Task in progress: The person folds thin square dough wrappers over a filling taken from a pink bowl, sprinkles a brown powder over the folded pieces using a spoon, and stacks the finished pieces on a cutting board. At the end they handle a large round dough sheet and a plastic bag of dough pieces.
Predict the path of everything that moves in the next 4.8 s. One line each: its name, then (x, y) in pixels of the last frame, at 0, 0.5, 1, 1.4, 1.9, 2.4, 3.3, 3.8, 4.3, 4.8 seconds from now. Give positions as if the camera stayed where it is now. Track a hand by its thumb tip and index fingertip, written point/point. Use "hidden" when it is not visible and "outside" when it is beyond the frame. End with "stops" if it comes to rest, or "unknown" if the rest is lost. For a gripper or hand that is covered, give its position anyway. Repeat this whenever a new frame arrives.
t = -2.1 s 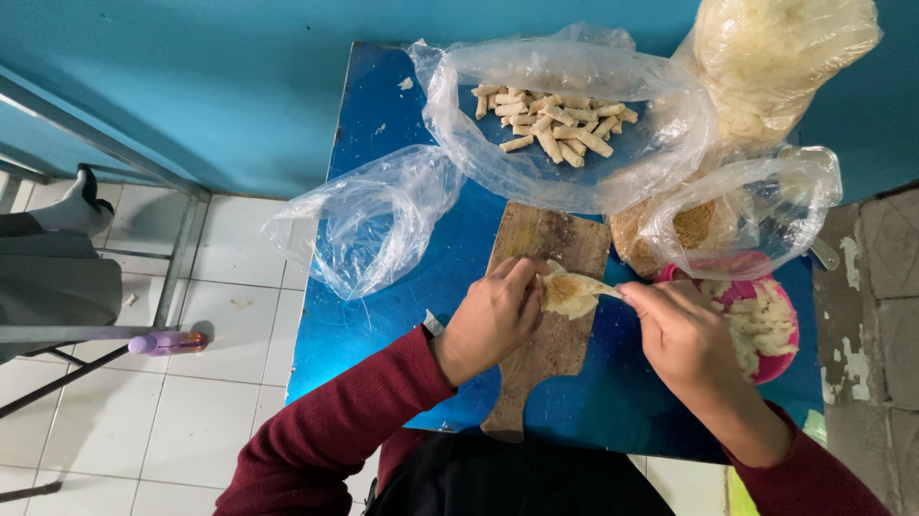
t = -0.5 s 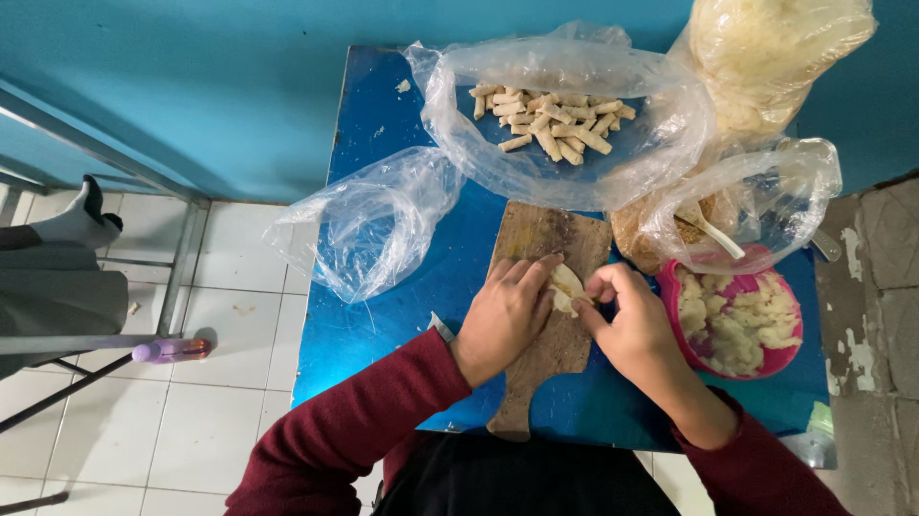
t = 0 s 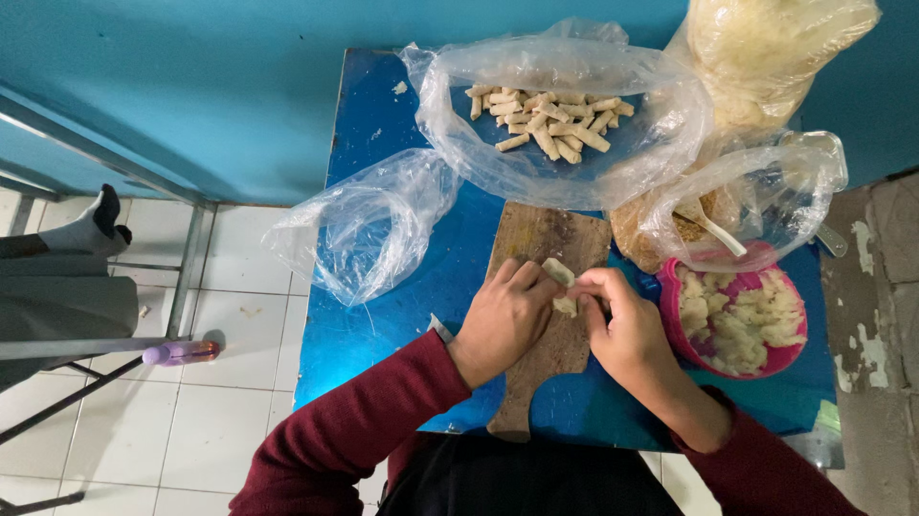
small filled dough wrapper roll: (561, 287) (555, 284) (557, 277) (554, 280) (554, 276) (550, 282) (555, 274) (554, 266) (544, 252) (551, 311)
left hand: (551, 305)/(560, 292) (549, 316)/(553, 293) (554, 306)/(548, 296) (540, 292)/(543, 286) (548, 300)/(542, 289) (534, 284)/(533, 278) (538, 283)/(538, 272) (543, 285)/(539, 276) (528, 257)/(536, 234) (553, 328)/(527, 256)
right hand: (580, 297)/(584, 279) (577, 306)/(571, 294) (568, 292)/(574, 290) (570, 284)/(565, 279) (573, 295)/(568, 287) (558, 291)/(564, 285) (561, 278)/(563, 263) (571, 277)/(558, 267) (562, 272)/(555, 245) (581, 323)/(581, 289)

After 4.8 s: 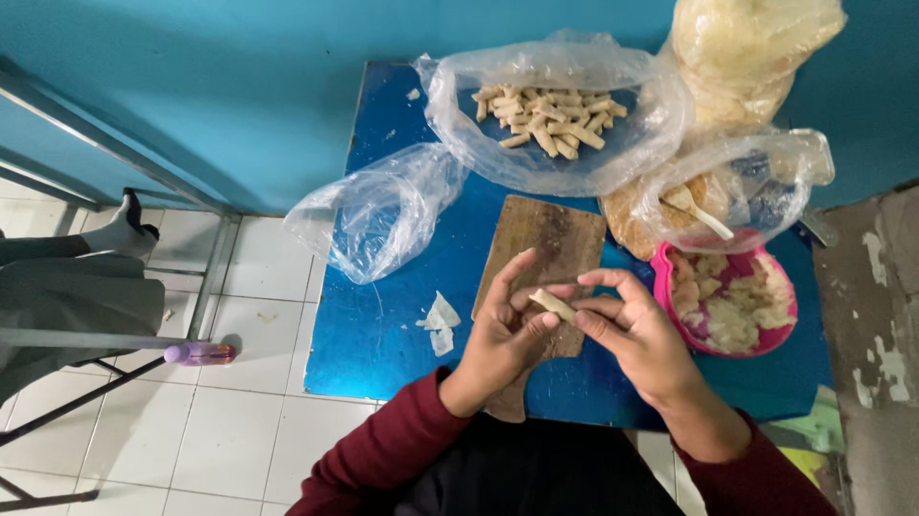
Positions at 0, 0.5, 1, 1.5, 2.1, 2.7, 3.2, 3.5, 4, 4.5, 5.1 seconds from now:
small filled dough wrapper roll: (553, 304) (564, 350) (568, 350) (567, 362) (565, 358) (564, 357) (563, 353) (555, 338) hidden hidden hidden
left hand: (554, 318)/(530, 252) (568, 365)/(541, 285) (565, 363)/(539, 279) (568, 376)/(546, 283) (565, 369)/(557, 296) (564, 369)/(560, 301) (564, 365)/(556, 299) (555, 347)/(549, 284) (557, 226)/(551, 143) (439, 348)/(438, 308) (434, 311)/(434, 304)
right hand: (582, 315)/(582, 284) (687, 349)/(703, 320) (687, 357)/(699, 342) (698, 373)/(711, 350) (598, 395)/(599, 359) (593, 373)/(587, 360) (593, 388)/(600, 360) (587, 392)/(584, 362) (571, 372)/(569, 339) (540, 363)/(534, 327) (550, 367)/(548, 337)

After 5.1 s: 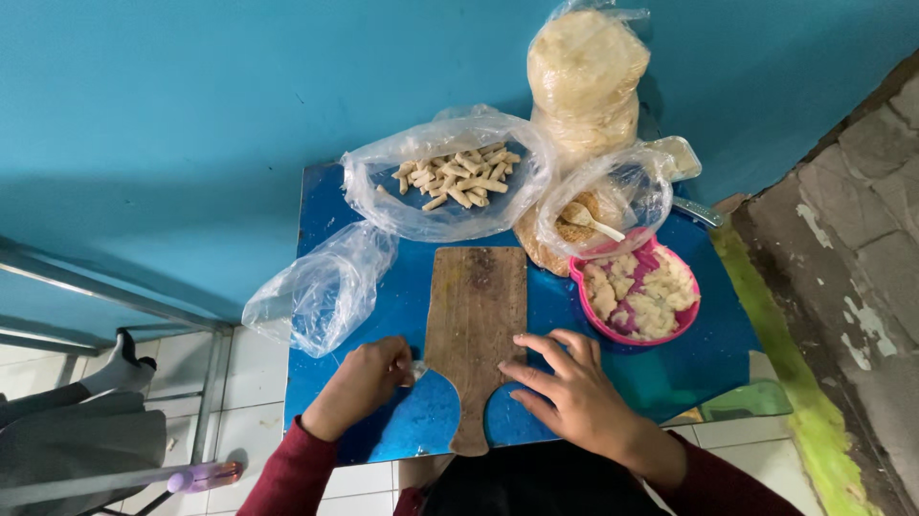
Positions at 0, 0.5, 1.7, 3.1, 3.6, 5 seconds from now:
thin translucent wrapper scraps: (416, 371) (516, 360) hidden hidden hidden hidden
stack of round dough sheets: (587, 60) (587, 60) (587, 60) (573, 54) (560, 21) (518, 306)
left hand: (404, 373)/(403, 366) (523, 364)/(520, 357) (557, 405)/(567, 369) (563, 397)/(569, 366) (558, 404)/(566, 371) (514, 320)/(515, 272)
right hand: (515, 399)/(505, 370) (536, 371)/(529, 353) (615, 11)/outside (564, 59)/(577, 23) (568, 13)/(546, 2) (539, 300)/(547, 237)

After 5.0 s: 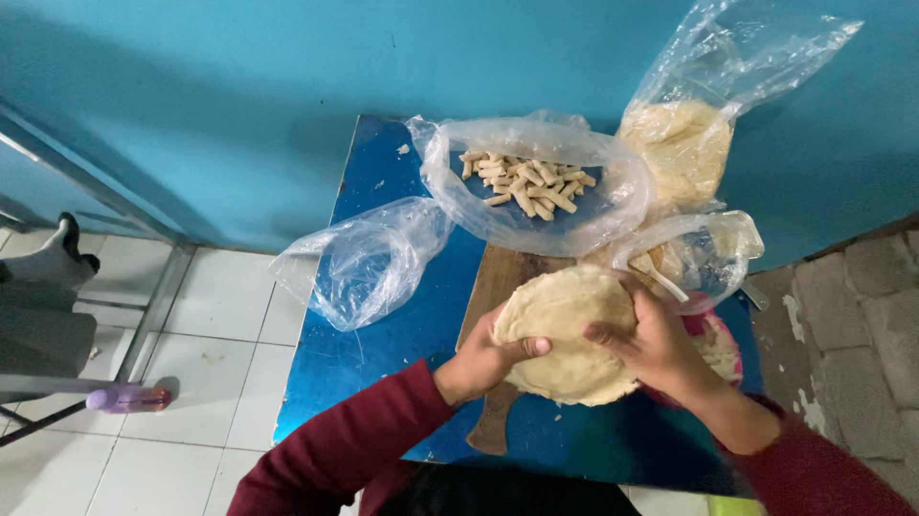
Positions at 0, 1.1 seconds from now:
tall plastic bag of dough sheets: (682, 140) (677, 164)
left hand: (548, 342)/(555, 291) (544, 352)/(551, 310)
right hand: (580, 330)/(600, 268) (647, 83)/(666, 116)

